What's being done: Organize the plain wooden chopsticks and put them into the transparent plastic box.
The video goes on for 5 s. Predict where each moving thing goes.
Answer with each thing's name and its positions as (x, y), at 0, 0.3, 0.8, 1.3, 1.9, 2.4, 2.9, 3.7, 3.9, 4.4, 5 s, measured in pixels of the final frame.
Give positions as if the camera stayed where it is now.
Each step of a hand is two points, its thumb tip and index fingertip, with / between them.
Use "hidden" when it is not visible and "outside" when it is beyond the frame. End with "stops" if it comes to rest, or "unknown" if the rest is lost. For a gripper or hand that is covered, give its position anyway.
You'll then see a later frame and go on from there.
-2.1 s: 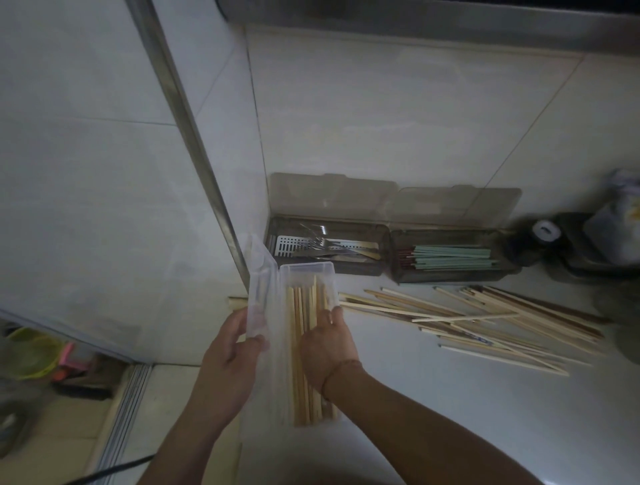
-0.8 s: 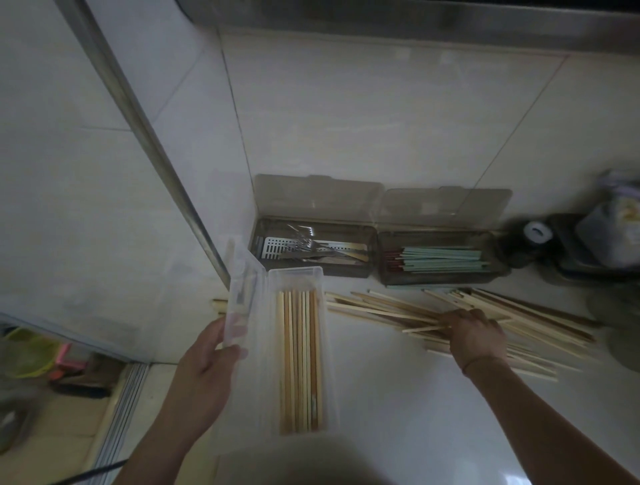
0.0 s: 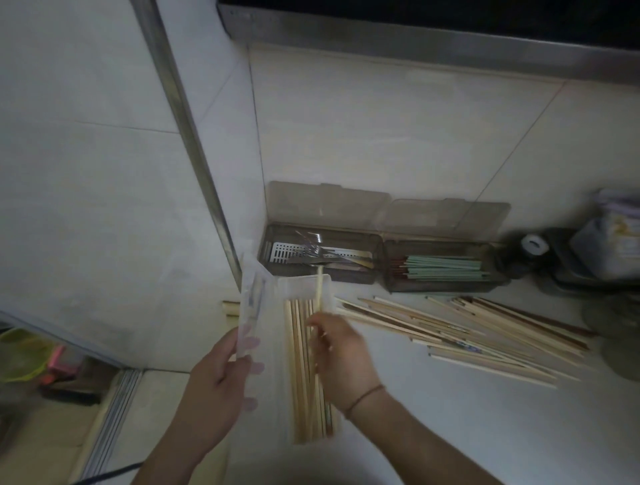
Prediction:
transparent plastic box with hinged lid: (306, 360) (302, 373) (314, 383) (320, 370) (338, 374) (332, 370) (347, 365) stops
plain wooden chopstick: (318, 330) (299, 371) hidden hidden hidden hidden hidden hidden hidden hidden hidden
plain wooden chopstick: (493, 371) (493, 371) (493, 371) (497, 385) (437, 340) (326, 364) hidden hidden hidden hidden hidden
plain wooden chopstick: hidden hidden hidden hidden hidden hidden (474, 354) (471, 326) (403, 307) (334, 364) hidden
plain wooden chopstick: hidden hidden hidden hidden hidden hidden hidden (509, 368) (509, 368) (509, 368) (496, 371)
left hand: (245, 354)/(256, 327) (244, 364)/(255, 338) (274, 372)/(267, 319) (363, 465)/(341, 433) (389, 474)/(383, 445) (379, 475)/(367, 461) (379, 414)/(359, 387) (346, 376)/(342, 342) (322, 363)/(325, 327) (311, 364)/(318, 328) (316, 367)/(325, 331)
right hand: (316, 337)/(297, 320) (305, 382)/(292, 351) (420, 362)/(413, 349) (494, 390)/(491, 390) (411, 350)/(409, 348) (324, 382)/(312, 365) (442, 339)/(435, 337) (471, 331)/(464, 332) (393, 320)/(385, 312) (322, 370)/(311, 349) (485, 377)/(486, 378)

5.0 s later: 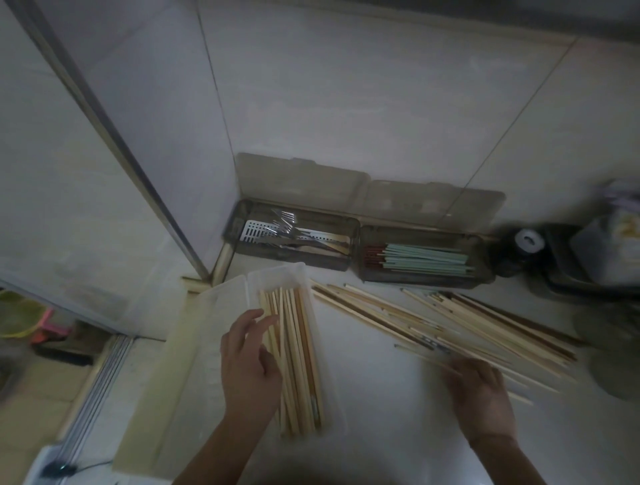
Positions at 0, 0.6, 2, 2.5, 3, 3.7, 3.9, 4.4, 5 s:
plain wooden chopstick: (462, 374) (284, 327) hidden hidden hidden hidden hidden hidden hidden
plain wooden chopstick: hidden hidden (386, 345) (385, 308) (291, 354) hidden hidden hidden hidden
plain wooden chopstick: hidden hidden hidden (384, 344) (384, 344) (386, 344) (387, 346) (328, 319) (292, 358)
right hand: (451, 379)/(455, 380) (283, 330)/(274, 319) (394, 359)/(396, 357) (385, 305)/(381, 322) (285, 343)/(285, 336) (381, 346)/(383, 339) (384, 348)/(384, 351) (324, 311)/(321, 308) (302, 332)/(291, 334)

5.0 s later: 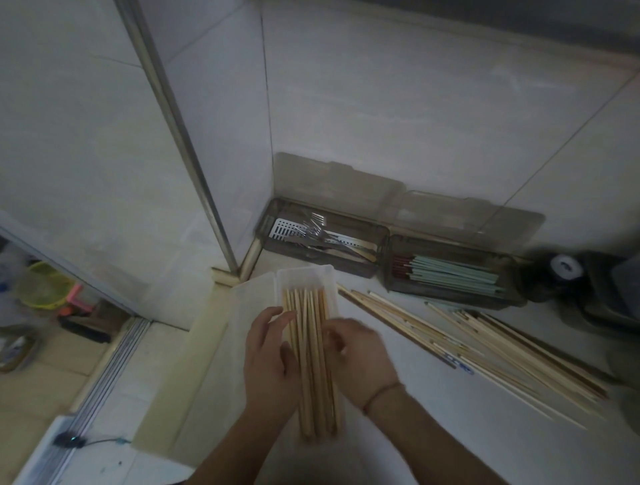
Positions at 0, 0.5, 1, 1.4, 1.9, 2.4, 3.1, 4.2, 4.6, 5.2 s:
plain wooden chopstick: hidden (422, 344) (419, 353) (457, 303) (320, 345) hidden hidden hidden hidden hidden
wooden chopstick with blue print: (413, 333) (409, 346) (415, 377) (415, 377) (415, 377) (415, 377) (406, 308) (313, 364) (313, 364) hidden
dark brown chopstick: (396, 328) (392, 337) (395, 379) stops
plain wooden chopstick: hidden hidden (489, 396) (489, 396) (489, 396) (489, 396) (489, 396) (484, 394) (473, 363) (321, 350)
right hand: (328, 335)/(317, 335) (400, 367)/(400, 351) (414, 352)/(411, 353) (483, 299)/(468, 296) (315, 326)/(313, 305) (365, 354)/(353, 348) (402, 320)/(401, 302) (458, 398)/(459, 385) (465, 357)/(460, 360) (314, 380)/(307, 368)

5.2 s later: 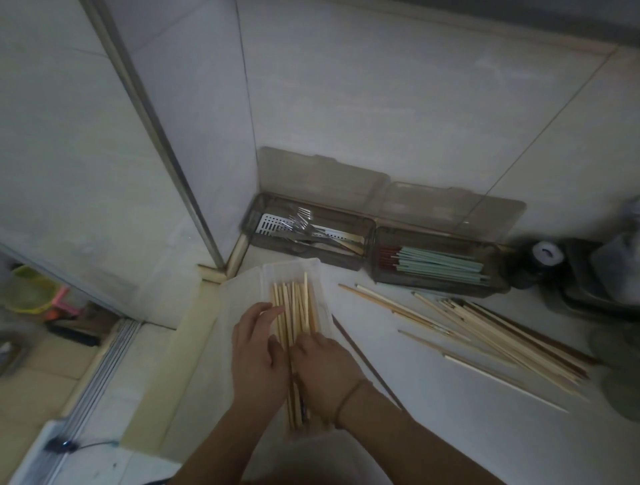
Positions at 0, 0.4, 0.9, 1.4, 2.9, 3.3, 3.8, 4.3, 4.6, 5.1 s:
plain wooden chopstick: (505, 383) (505, 383) (507, 396) (435, 312) hidden hidden hidden hidden hidden hidden
plain wooden chopstick: (400, 313) (400, 313) (400, 313) (400, 313) (423, 319) (325, 298) (309, 352) hidden hidden hidden
plain wooden chopstick: hidden hidden hidden hidden hidden (451, 354) (451, 354) (454, 357) (442, 350) (313, 347)
right hand: (303, 372)/(296, 360) (314, 366)/(307, 361) (492, 398)/(494, 394) (415, 302)/(423, 303) (432, 338)/(425, 331) (327, 338)/(314, 334) (317, 401)/(326, 392) (444, 377)/(442, 367) (434, 347)/(433, 351) (304, 334)/(322, 274)

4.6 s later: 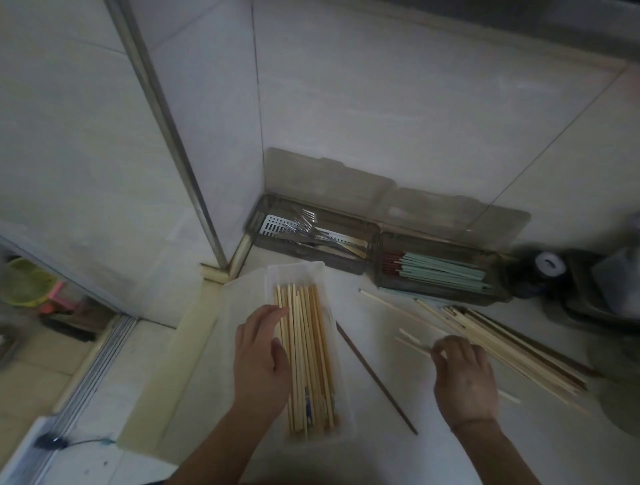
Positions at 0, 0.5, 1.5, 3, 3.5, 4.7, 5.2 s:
plain wooden chopstick: (445, 358) (320, 354) hidden hidden hidden hidden hidden
plain wooden chopstick: (458, 370) (458, 370) (459, 377) (309, 353) hidden hidden hidden
plain wooden chopstick: (415, 318) (415, 318) (415, 318) (415, 318) (415, 349) (306, 350) hidden
right hand: (436, 354)/(434, 359) (307, 339)/(328, 278) (440, 385)/(439, 380) (314, 344)/(316, 346) (415, 345)/(419, 345) (369, 302)/(366, 296) (401, 323)/(394, 303)

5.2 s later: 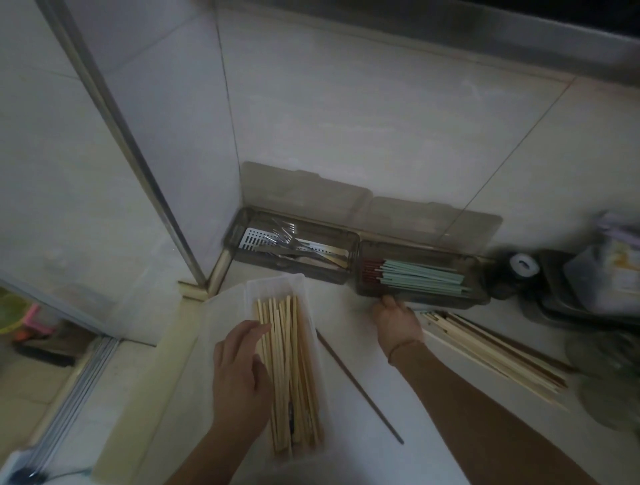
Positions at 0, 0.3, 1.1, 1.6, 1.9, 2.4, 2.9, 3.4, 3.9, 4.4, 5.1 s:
mint green chopstick: (410, 308) (375, 307) (419, 270) (422, 275) hidden hidden hidden hidden hidden hidden hidden
plain wooden chopstick: hidden (449, 352) (449, 352) (449, 352) (449, 362) (293, 335) (292, 366) hidden hidden hidden hidden
plain wooden chopstick: hidden hidden hidden hidden hidden hidden hidden (495, 373) (400, 310) (298, 369) hidden
left hand: (252, 361)/(268, 326) (252, 361)/(268, 326) (253, 362)/(271, 325) (254, 363)/(272, 326) (253, 365)/(271, 324) (251, 364)/(270, 324) (254, 362)/(271, 326) (252, 364)/(270, 326) (253, 364)/(270, 328) (264, 363)/(276, 327) (298, 385)/(311, 348)
right hand: (385, 331)/(377, 310) (355, 308)/(351, 304) (414, 273)/(407, 275) (445, 330)/(443, 329) (447, 365)/(449, 370) (293, 348)/(283, 344) (304, 367)/(303, 361) (493, 378)/(495, 374) (402, 308)/(390, 304) (291, 381)/(286, 353) (489, 374)/(481, 379)

